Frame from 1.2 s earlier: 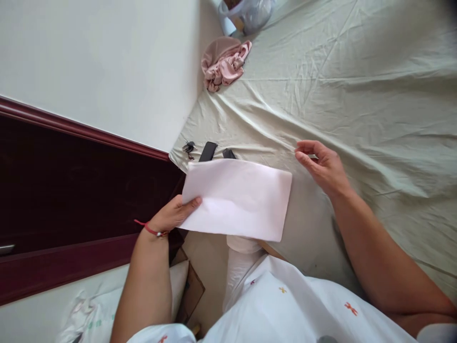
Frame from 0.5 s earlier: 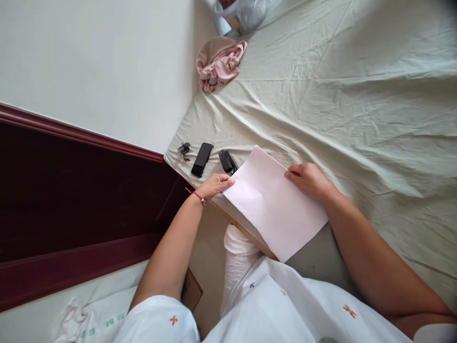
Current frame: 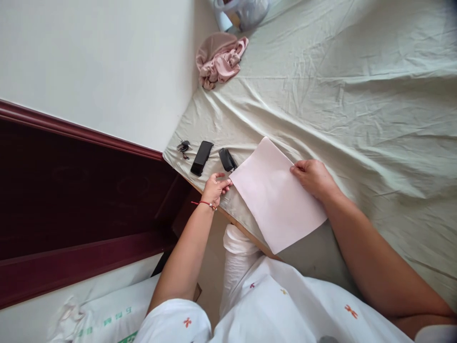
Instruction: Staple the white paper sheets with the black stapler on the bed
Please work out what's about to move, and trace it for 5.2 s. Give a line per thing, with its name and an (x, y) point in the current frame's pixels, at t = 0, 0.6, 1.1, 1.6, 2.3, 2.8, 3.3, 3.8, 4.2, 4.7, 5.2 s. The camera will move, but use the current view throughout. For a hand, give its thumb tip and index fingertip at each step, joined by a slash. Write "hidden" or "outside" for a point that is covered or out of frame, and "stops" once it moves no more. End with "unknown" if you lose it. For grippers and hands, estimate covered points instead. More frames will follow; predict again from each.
stack of white paper sheets: (277, 195) (277, 192) (278, 192) (280, 169) (274, 186) (274, 185) (274, 181) (274, 179) (271, 182) (275, 185) (274, 185)
left hand: (231, 181)/(224, 175) (223, 174)/(231, 164) (227, 180)/(235, 166) (225, 186)/(229, 184) (241, 188)/(239, 193) (235, 189)/(235, 191) (239, 187)/(230, 187) (236, 188)/(229, 183) (239, 189)/(235, 193) (234, 188)/(232, 194) (235, 187)/(226, 189)
right hand: (291, 169)/(294, 179) (293, 167)/(293, 176) (293, 167)/(294, 176) (300, 155)/(301, 164) (290, 168)/(293, 168) (294, 167)/(298, 172) (296, 165)/(301, 172) (294, 164)/(295, 171) (292, 166)/(297, 172) stops

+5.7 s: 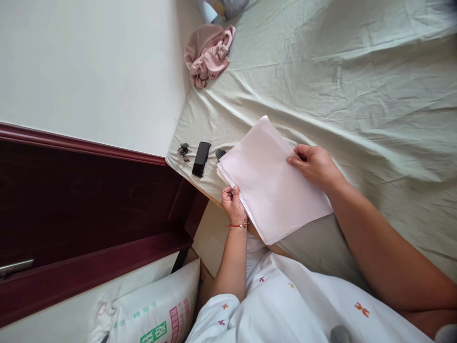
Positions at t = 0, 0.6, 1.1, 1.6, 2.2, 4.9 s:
stack of white paper sheets: (273, 180) (274, 183) (273, 185) (275, 186) (230, 171) (238, 181)
left hand: (236, 186)/(233, 190) (238, 186)/(231, 193) (236, 186)/(234, 185) (241, 185)/(239, 183) (209, 185)/(205, 180) (226, 205)/(215, 191)
right hand: (289, 160)/(295, 164) (293, 157)/(293, 159) (290, 158)/(292, 161) (294, 156)/(295, 160) (282, 158)/(287, 154) (278, 178)/(274, 171)

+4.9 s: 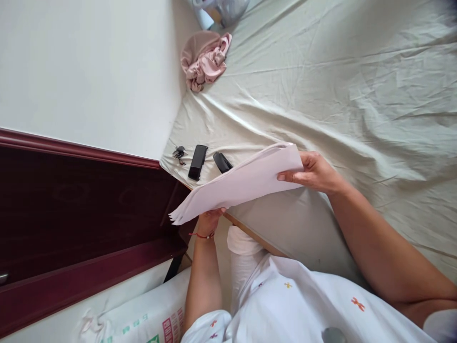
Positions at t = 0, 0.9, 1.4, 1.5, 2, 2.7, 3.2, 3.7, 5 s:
stack of white paper sheets: (237, 184) (239, 178) (234, 166) (230, 167) (256, 192) (276, 193) (276, 187) stops
left hand: (224, 208)/(212, 194) (229, 201)/(223, 192) (206, 193)/(210, 191) (202, 194)/(206, 192) (216, 189)/(208, 199) (232, 181)/(225, 179) (223, 178)/(227, 166) (224, 178)/(222, 165) (222, 183)/(230, 170)
right hand: (277, 180)/(273, 173) (274, 178)/(276, 177) (276, 176)/(278, 176) (278, 173)/(276, 165) (275, 167)/(274, 168) (290, 163)/(289, 170) (294, 160)/(294, 168) (294, 161)/(293, 169) (292, 161)/(291, 169)

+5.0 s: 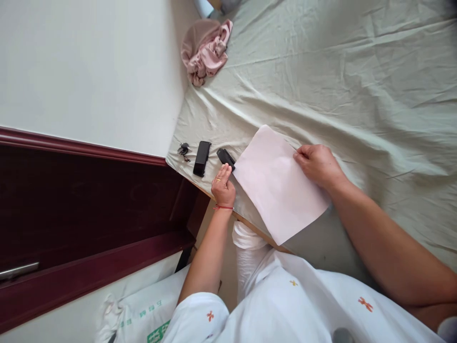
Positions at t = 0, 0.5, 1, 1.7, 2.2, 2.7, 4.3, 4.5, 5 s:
left hand: (225, 180)/(232, 166) (230, 195)/(233, 190) (233, 195)/(237, 194) (234, 195)/(238, 196) stops
right hand: (296, 156)/(295, 164) (297, 155)/(294, 162) (295, 160)/(292, 164) (295, 160)/(293, 164) (289, 162)/(289, 169) stops

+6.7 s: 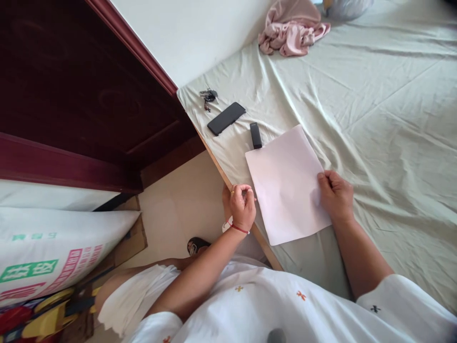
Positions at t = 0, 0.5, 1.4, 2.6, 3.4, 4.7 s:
stack of white paper sheets: (288, 186) (285, 190) (299, 207) (299, 206) (297, 203) (296, 203)
left hand: (249, 188)/(250, 189) (233, 181)/(248, 182) (263, 197)/(258, 189) (247, 189)/(248, 193) (250, 189)/(248, 193) (255, 193)/(248, 194)
right hand: (319, 174)/(317, 179) (317, 176)/(316, 181) (314, 179)/(319, 180) (316, 182)/(329, 189) (316, 179)/(321, 183) (315, 179)/(318, 180)

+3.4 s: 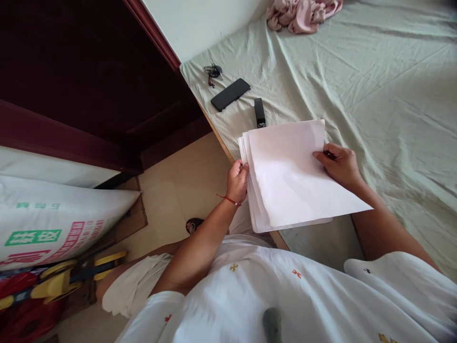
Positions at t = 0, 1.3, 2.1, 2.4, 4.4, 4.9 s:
left hand: (251, 161)/(249, 167) (256, 165)/(249, 167) (255, 165)/(250, 168) (254, 165)/(249, 166) (257, 164)/(250, 171) (256, 164)/(241, 157)

